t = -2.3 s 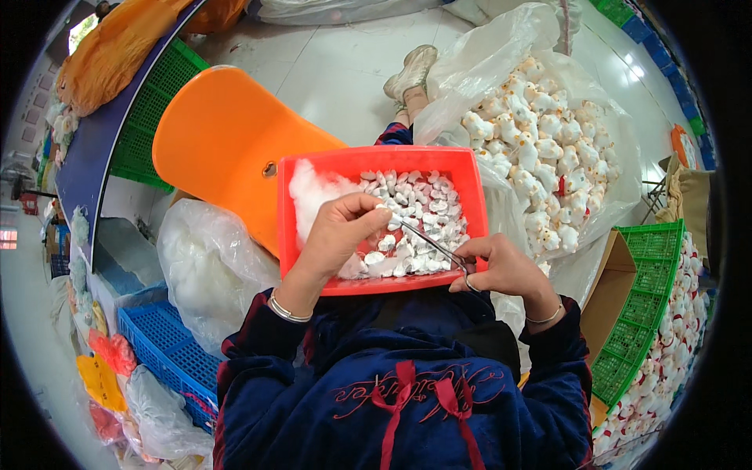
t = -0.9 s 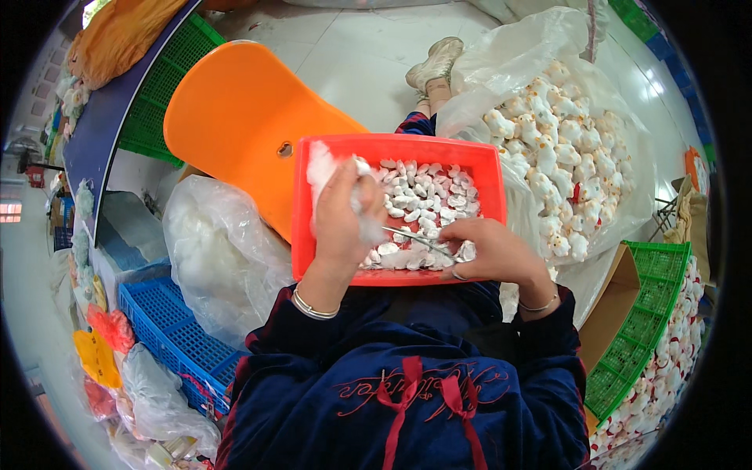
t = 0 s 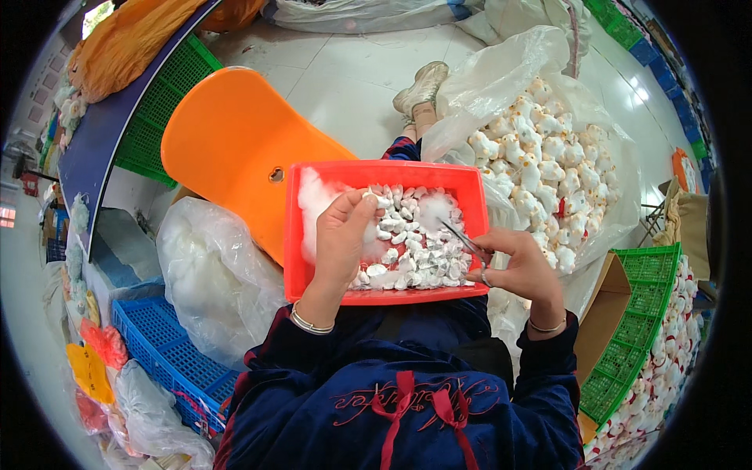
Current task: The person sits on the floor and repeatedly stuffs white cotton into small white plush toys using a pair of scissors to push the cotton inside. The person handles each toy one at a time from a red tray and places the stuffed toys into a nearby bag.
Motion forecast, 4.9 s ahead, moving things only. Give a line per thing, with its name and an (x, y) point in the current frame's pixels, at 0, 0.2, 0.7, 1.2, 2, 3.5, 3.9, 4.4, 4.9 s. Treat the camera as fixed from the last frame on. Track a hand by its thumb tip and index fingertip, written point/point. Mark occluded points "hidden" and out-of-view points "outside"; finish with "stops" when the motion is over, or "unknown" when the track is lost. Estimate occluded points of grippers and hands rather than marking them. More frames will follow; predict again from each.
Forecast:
metal scissors: (465, 241) (444, 243) (449, 247) (437, 225) (450, 234) (464, 252) (468, 249) (464, 253) (464, 237)
small white plush toy piece: (369, 196) (388, 207) (398, 219) (374, 188) (390, 200) (410, 221) (407, 217) (412, 224) (382, 205)
tuft of white cotton: (434, 211) (405, 217) (412, 231) (390, 197) (410, 209) (427, 228) (426, 223) (426, 235) (403, 216)
left hand: (369, 198)/(376, 195) (389, 209)/(393, 202) (401, 223)/(405, 219) (374, 188)/(385, 192) (390, 200)/(398, 200) (409, 229)/(419, 219) (402, 220)/(408, 217) (413, 227)/(417, 227) (391, 214)/(393, 210)
right hand: (472, 280)/(472, 253) (456, 273)/(459, 247) (465, 280)/(464, 254) (459, 266)/(463, 225) (459, 270)/(462, 245) (476, 286)/(475, 259) (477, 285)/(475, 257) (475, 285)/(474, 257) (481, 288)/(479, 238)

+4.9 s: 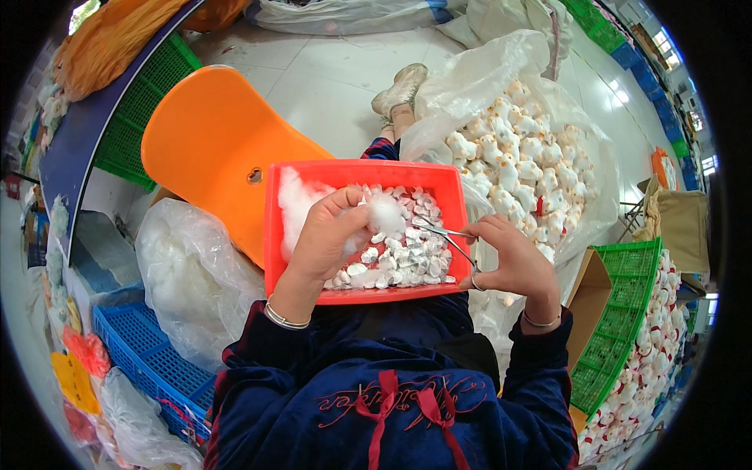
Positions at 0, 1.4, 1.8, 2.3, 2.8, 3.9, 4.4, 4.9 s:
metal scissors: (444, 234) (439, 232) (438, 239) (429, 239) (431, 244) (430, 229) (428, 239) (427, 245)
small white plush toy piece: (363, 203) (380, 225) (388, 220) (377, 217) (383, 224) (384, 214) (375, 227) (386, 228)
tuft of white cotton: (384, 214) (402, 237) (404, 233) (394, 228) (400, 232) (397, 221) (389, 229) (395, 234)
left hand: (372, 211)/(374, 208) (387, 230)/(387, 224) (390, 221)/(394, 223) (383, 219)/(383, 217) (387, 225)/(388, 223) (390, 223)/(393, 224) (382, 235)/(386, 224) (385, 233)/(391, 233)
right hand: (463, 283)/(460, 235) (464, 271)/(461, 221) (461, 269)/(460, 243) (464, 268)/(463, 227) (456, 274)/(451, 242) (460, 261)/(458, 236) (460, 268)/(458, 241) (454, 272)/(450, 247)

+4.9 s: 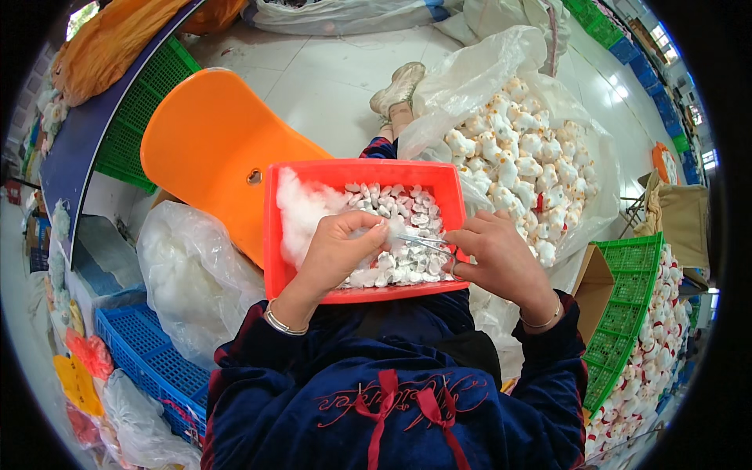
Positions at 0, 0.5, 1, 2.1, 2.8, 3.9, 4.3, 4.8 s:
metal scissors: (425, 243) (415, 235) (418, 241) (419, 232) (422, 233) (398, 226) (417, 218) (401, 219)
small white plush toy piece: (384, 227) (373, 227) (380, 229) (372, 218) (371, 220) (372, 189) (371, 194) (373, 187)
tuft of white cotton: (394, 233) (378, 229) (386, 233) (379, 225) (378, 227) hidden hidden hidden
left hand: (383, 232)/(389, 232) (380, 235)/(380, 224) (379, 232)/(383, 228) (364, 215)/(370, 220) (369, 221)/(370, 221) (371, 200)/(369, 181) (368, 200)/(367, 196) (377, 200)/(376, 195)
right hand: (453, 271)/(448, 245) (452, 271)/(450, 232) (448, 271)/(445, 245) (443, 270)/(443, 225) (454, 265)/(450, 221) (395, 268)/(410, 255) (421, 258)/(435, 216) (405, 267)/(415, 247)

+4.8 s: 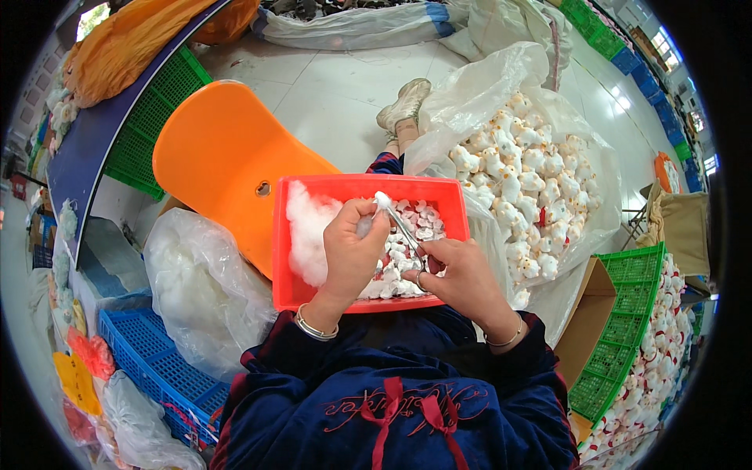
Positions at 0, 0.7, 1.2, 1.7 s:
metal scissors: (407, 233) (401, 235) (416, 236) (427, 237)
small white plush toy piece: (381, 201) (373, 208) (383, 215) (381, 228)
right hand: (410, 279)/(420, 260) (406, 279)/(422, 241) (430, 273)/(436, 250) (454, 274)/(457, 232)

